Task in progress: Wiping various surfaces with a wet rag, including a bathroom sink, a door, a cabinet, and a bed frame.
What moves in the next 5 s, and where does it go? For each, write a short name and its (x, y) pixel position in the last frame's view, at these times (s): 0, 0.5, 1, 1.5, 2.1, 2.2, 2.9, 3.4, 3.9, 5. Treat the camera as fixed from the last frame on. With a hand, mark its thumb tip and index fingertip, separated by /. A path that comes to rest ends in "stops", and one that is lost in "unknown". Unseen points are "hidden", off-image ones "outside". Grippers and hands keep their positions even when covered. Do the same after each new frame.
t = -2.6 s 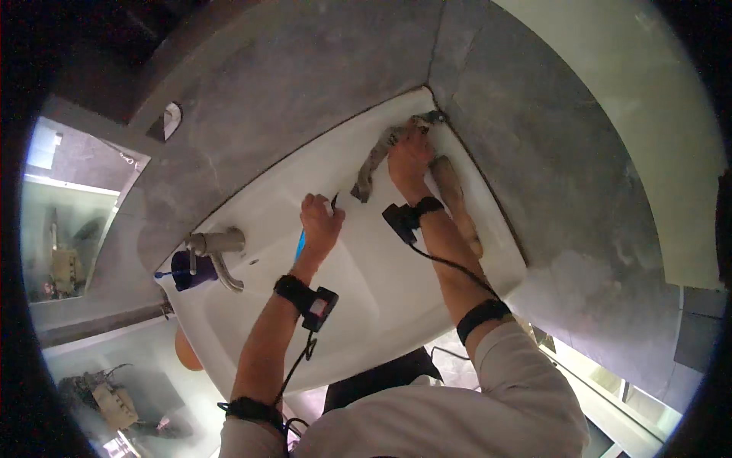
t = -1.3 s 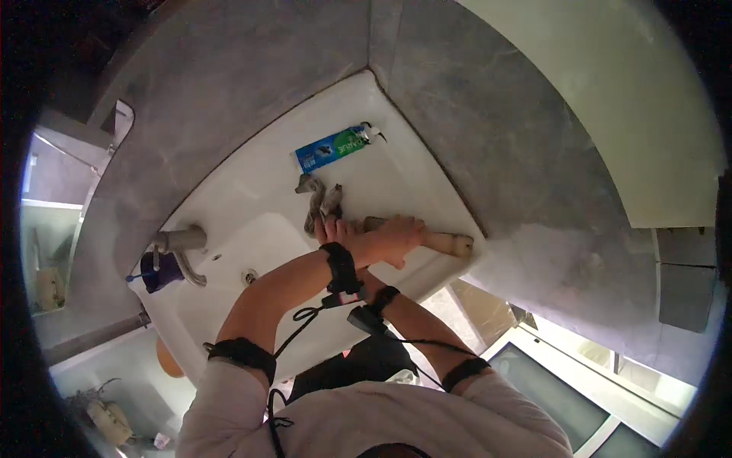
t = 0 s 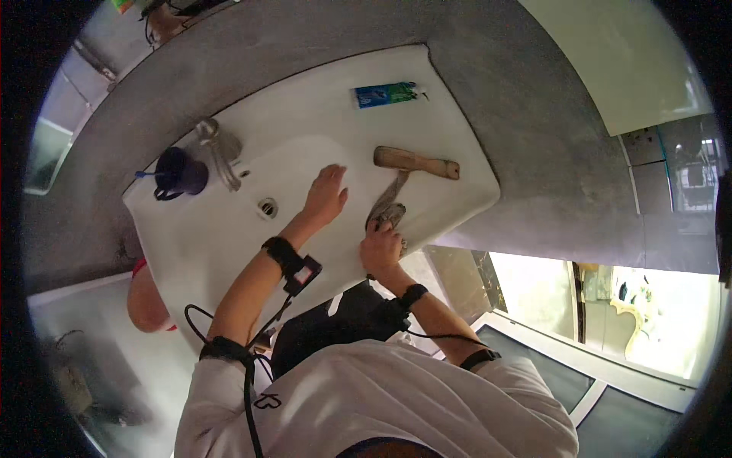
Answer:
gray-green rag: (388, 210) (387, 173) (283, 201) (268, 220) (252, 206) (256, 206) (243, 206) (259, 216) (270, 211) (258, 203)
left hand: (347, 189)/(346, 168) (275, 231)/(267, 215) (245, 206)/(246, 197) (246, 251)/(249, 242) (249, 203)/(258, 197) (252, 204)/(252, 196) (251, 213)/(233, 207) (255, 227)/(246, 203) (249, 198)/(257, 191) (245, 199)/(250, 191)
right hand: (369, 241)/(379, 228) (388, 151)/(397, 139) (299, 225)/(286, 206) (287, 216)/(277, 202) (253, 213)/(250, 200) (259, 208)/(257, 195) (252, 189)/(240, 201) (253, 194)/(243, 205) (255, 198)/(246, 209) (227, 176)/(222, 169)

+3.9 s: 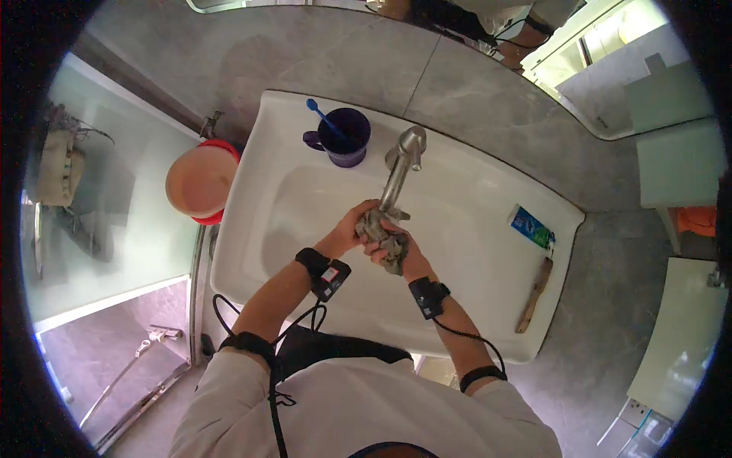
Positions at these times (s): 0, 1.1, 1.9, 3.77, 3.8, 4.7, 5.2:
gray-green rag: (383, 237) (374, 216) (367, 247) (377, 236) (376, 237) (363, 270) (352, 266)
metal faucet handle: (413, 143) (402, 143) (394, 140) stops
left hand: (372, 206)/(381, 205) (368, 204)/(376, 199) (362, 238)/(374, 230) (376, 218)/(378, 220) (376, 215)/(380, 219) (381, 276)/(381, 272) (364, 266)/(361, 262)
right hand: (387, 221)/(370, 221) (392, 191)/(392, 180) (365, 247)/(359, 242) (393, 228)/(402, 225) (392, 230)/(401, 227) (350, 299)/(350, 297) (339, 294)/(335, 289)

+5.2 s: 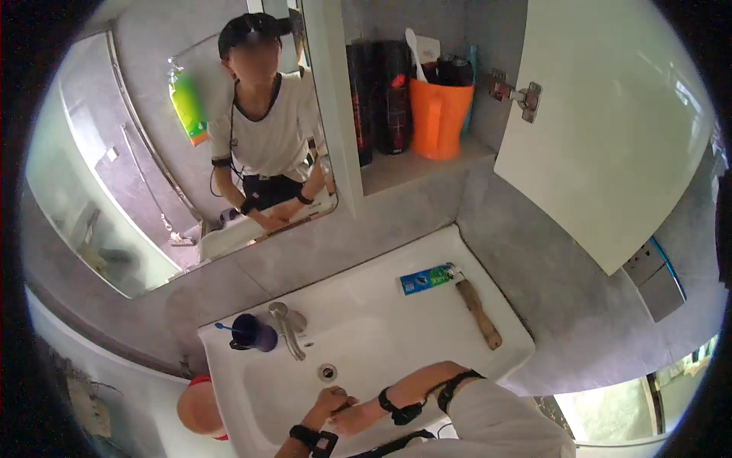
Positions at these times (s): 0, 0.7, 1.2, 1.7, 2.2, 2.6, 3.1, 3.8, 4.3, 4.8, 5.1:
gray-green rag: (341, 405) (333, 393) (382, 435) outside outside outside (614, 432) (663, 371) (673, 354) (678, 383) hidden
left hand: (349, 400)/(345, 399) (320, 392)/(326, 382) (365, 440)/(372, 423) outside/(469, 452) outside (597, 454)/(595, 456) (626, 425)/(624, 427) (668, 355)/(663, 357) (682, 347)/(681, 348) (682, 383)/(682, 380) unknown
right hand: (347, 429)/(341, 427) (342, 409)/(351, 385) (411, 432)/(398, 434) outside outside outside (610, 443)/(607, 438) (663, 385)/(660, 386) (666, 370)/(665, 371) (675, 392)/(674, 391) unknown

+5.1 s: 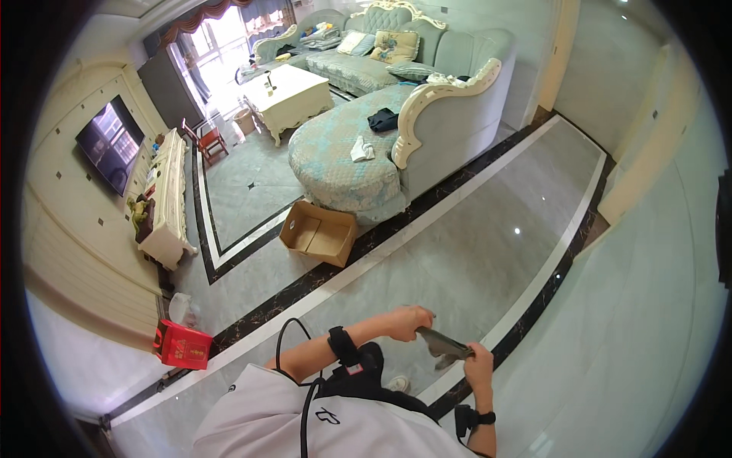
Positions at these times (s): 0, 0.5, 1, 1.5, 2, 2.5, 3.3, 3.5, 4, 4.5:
gray-green rag: (444, 346) (512, 197) (530, 179) (559, 132) (576, 121) (609, 146) (648, 174) (659, 180) (676, 215) (688, 244)
left hand: (417, 336)/(423, 331) (485, 176)/(484, 169) (529, 168)/(532, 171) (558, 130)/(561, 133) (574, 108)/(576, 112) (613, 133)/(616, 141) (650, 174)/(650, 183) (659, 180)/(659, 189) (678, 216)/(677, 221) (689, 249)/(687, 250)
right hand: (468, 355)/(465, 345) (536, 211)/(536, 201) (549, 178)/(548, 182) (567, 150)/(572, 146) (586, 134)/(584, 135) (610, 159)/(602, 156) (653, 173)/(653, 175) (663, 178)/(663, 181) (678, 218)/(680, 225) (688, 241)/(692, 248)

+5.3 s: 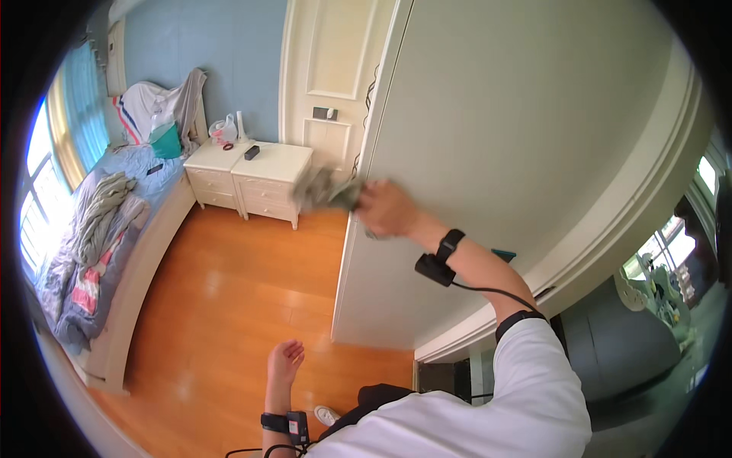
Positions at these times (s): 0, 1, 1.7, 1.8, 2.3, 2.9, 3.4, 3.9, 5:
gray-green rag: (328, 191) (644, 112) (512, 180) (541, 193) (440, 255) (533, 105) (413, 187) (517, 133) (390, 148)
left hand: (287, 341)/(294, 341) (370, 232)/(350, 202) (362, 228)/(347, 202) (364, 228)/(348, 203) (367, 226)/(352, 203) (375, 232)/(357, 202) (373, 233)/(361, 199) (354, 245)/(361, 218) (194, 252)/(193, 254)
right hand: (366, 212)/(363, 210) (629, 103)/(648, 104) (513, 190)/(522, 186) (544, 202)/(552, 196) (431, 245)/(430, 244) (511, 97)/(522, 92) (427, 176)/(424, 158) (532, 103)/(540, 104) (396, 149)/(399, 143)

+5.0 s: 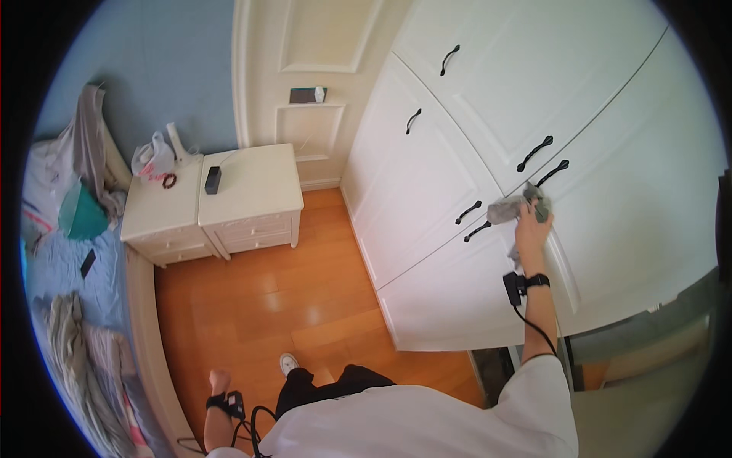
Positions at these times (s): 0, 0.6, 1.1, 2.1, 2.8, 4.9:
gray-green rag: (519, 211) (556, 155) (528, 170) (514, 231) (521, 47) (409, 103)
left hand: (231, 370)/(229, 371) (238, 300)/(239, 302) (273, 227)/(273, 231) (287, 204)/(288, 206) (259, 211)/(259, 214) (292, 186)/(290, 190)
right hand: (533, 218)/(533, 208) (566, 166)/(564, 153) (531, 169)/(537, 157) (506, 230)/(518, 220) (519, 58)/(522, 47) (405, 111)/(401, 106)

